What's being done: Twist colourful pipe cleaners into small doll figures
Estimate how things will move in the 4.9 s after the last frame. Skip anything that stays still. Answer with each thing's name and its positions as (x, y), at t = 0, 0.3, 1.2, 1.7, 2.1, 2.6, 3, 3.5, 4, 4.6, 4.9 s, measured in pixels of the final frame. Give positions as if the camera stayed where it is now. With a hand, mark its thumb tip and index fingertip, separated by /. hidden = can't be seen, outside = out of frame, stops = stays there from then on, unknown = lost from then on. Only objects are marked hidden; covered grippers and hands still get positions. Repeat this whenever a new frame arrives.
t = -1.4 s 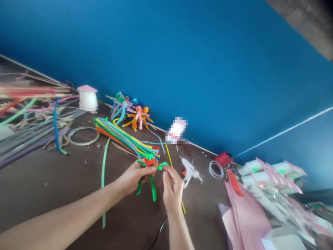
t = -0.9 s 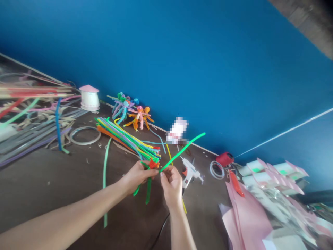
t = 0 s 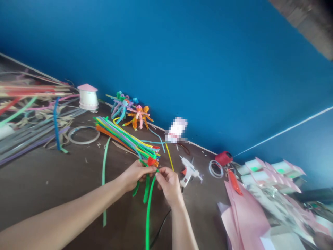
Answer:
green pipe cleaner doll with red head: (150, 169) (150, 170) (156, 166) (155, 168) (155, 168) (154, 168) (153, 172) (152, 170) (153, 171) stops
long green pipe cleaner: (148, 210) (154, 211) (165, 192) (163, 198) (162, 199) (164, 198) (162, 202) (165, 217) (160, 225) (165, 224) (165, 223)
white hot glue gun: (190, 170) (190, 170) (190, 170) (190, 170) (190, 170) (190, 170) (190, 170) (190, 170) (190, 170) (203, 180) (200, 179)
right hand: (157, 173)/(157, 175) (161, 174)/(157, 174) (163, 169)/(163, 169) (162, 170)/(163, 172) (162, 171)/(161, 169) (162, 171)/(162, 167) (160, 174)/(161, 176) (190, 178)/(192, 188) (184, 176)/(185, 186) (203, 181)/(203, 193) (188, 170)/(191, 175)

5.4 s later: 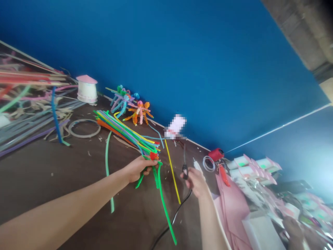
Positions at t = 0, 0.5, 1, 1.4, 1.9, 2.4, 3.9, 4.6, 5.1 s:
long green pipe cleaner: (165, 206) (154, 206) (135, 205) (160, 205) (163, 207) (171, 208) (184, 157) stops
black-handled scissors: (185, 167) (176, 188) (171, 188) (167, 185) (165, 182) (163, 181) (178, 172) (180, 170) (180, 170)
left hand: (159, 163)/(158, 164) (157, 158)/(155, 161) (159, 161)/(157, 164) (159, 164)/(157, 166) (161, 166)/(158, 169) (161, 166)/(158, 170) (160, 164)/(159, 167) (163, 169)/(160, 169) (163, 166)/(158, 169)
right hand: (183, 170)/(183, 174) (183, 193)/(174, 194) (176, 192)/(169, 197) (173, 191)/(165, 196) (170, 187)/(162, 191) (167, 187)/(158, 194) (177, 177)/(180, 177) (165, 172)/(162, 172) (164, 171)/(162, 174)

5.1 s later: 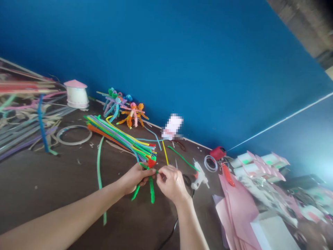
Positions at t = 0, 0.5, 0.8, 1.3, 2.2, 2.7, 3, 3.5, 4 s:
green pipe cleaner doll with red head: (150, 171) (154, 169) (156, 167) (158, 172) (163, 165) (167, 170) (162, 172) (158, 171) (157, 171)
long green pipe cleaner: (183, 158) (183, 158) (183, 158) (183, 158) (183, 158) (183, 158) (183, 158) (183, 158) (191, 169)
left hand: (158, 170)/(154, 173) (158, 174)/(157, 172) (157, 169)/(156, 169) (160, 179)/(160, 170) (158, 172)/(161, 177) (154, 164)/(160, 166) (158, 176)/(162, 171) (158, 173)/(156, 168) (158, 173)/(155, 169)
right hand: (161, 175)/(159, 179) (164, 173)/(162, 178) (163, 174)/(163, 169) (163, 172)/(162, 174) (170, 172)/(169, 163) (169, 171)/(168, 175) (162, 172)/(162, 175) (179, 162)/(181, 154) (178, 158)/(175, 158)

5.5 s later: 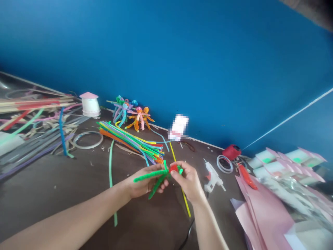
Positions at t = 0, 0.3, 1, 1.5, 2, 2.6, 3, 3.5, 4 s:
green pipe cleaner doll with red head: (166, 172) (171, 173) (187, 160) (169, 173) (167, 174) (168, 177) (167, 180) (167, 181) (167, 178)
long green pipe cleaner: (181, 171) (191, 174) (200, 170) (176, 184) (185, 166) (178, 176) (173, 181) (171, 178) (174, 177)
left hand: (164, 170)/(170, 170) (159, 164)/(169, 177) (166, 179)/(167, 161) (168, 177)/(171, 172) (167, 176)/(167, 171) (167, 179)/(167, 178) (167, 183)/(168, 181) (168, 184)/(167, 184) (168, 181)/(167, 179)
right hand: (171, 171)/(170, 167) (176, 169)/(175, 168) (190, 161)/(192, 162) (170, 178)/(172, 173) (186, 167)/(185, 161) (178, 175)/(176, 178) (176, 178)/(175, 183) (173, 175)/(175, 182) (174, 177)/(173, 181)

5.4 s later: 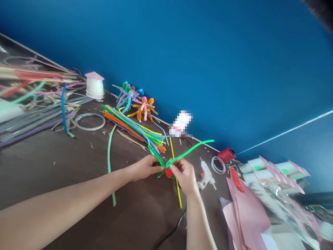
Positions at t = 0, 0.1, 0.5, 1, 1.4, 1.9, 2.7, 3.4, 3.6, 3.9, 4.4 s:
green pipe cleaner doll with red head: (165, 167) (165, 167) (165, 170) (165, 168) (165, 168) (165, 167) (165, 168) (163, 163) (163, 161) (161, 160) (160, 160)
long green pipe cleaner: (190, 149) (193, 151) (199, 167) (207, 176) (201, 174) (196, 153) (186, 147) (176, 140) (175, 139) (179, 140) (181, 139)
white hot glue gun: (207, 175) (207, 175) (207, 175) (207, 175) (207, 175) (207, 175) (207, 175) (205, 173) (206, 172) (209, 173) (182, 171)
left hand: (168, 169)/(168, 169) (167, 170)/(168, 170) (167, 172)/(165, 174) (167, 171)/(167, 171) (167, 170)/(166, 172) (166, 169)/(166, 170) (166, 170)/(168, 170) (164, 164)/(160, 168) (164, 162)/(163, 164) (162, 162)/(157, 166) (161, 161)/(157, 166)
right hand: (172, 165)/(170, 164) (171, 166)/(170, 163) (171, 171)/(169, 172) (176, 167)/(174, 169) (174, 167)/(174, 171) (174, 165)/(171, 166) (172, 165)/(170, 166) (207, 165)/(208, 172) (206, 174)/(212, 187) (209, 176)/(206, 180) (184, 185)/(188, 181)

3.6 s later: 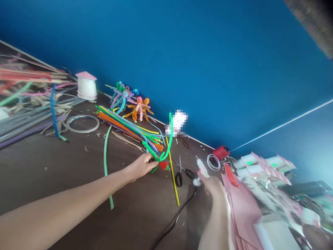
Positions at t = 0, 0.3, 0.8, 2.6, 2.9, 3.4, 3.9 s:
green pipe cleaner doll with red head: (160, 161) (158, 160) (157, 160) (158, 162) (160, 168) (160, 175) (160, 175)
long green pipe cleaner: (171, 139) (175, 140) (177, 139) (161, 135) (164, 138) (173, 147) (168, 145)
white hot glue gun: (201, 170) (204, 171) (178, 170) (200, 173) (203, 177) stops
left hand: (161, 162)/(160, 164) (159, 162)/(154, 166) (158, 161)/(154, 166) (159, 164)/(158, 166) (160, 168)/(158, 171) (158, 176)/(159, 179) (158, 176)/(159, 178)
right hand: (202, 172)/(207, 184) (205, 174)/(202, 178) (180, 184)/(185, 180) (202, 176)/(205, 179) (174, 162)/(173, 154) (168, 170)/(168, 171) (165, 168)/(165, 170)

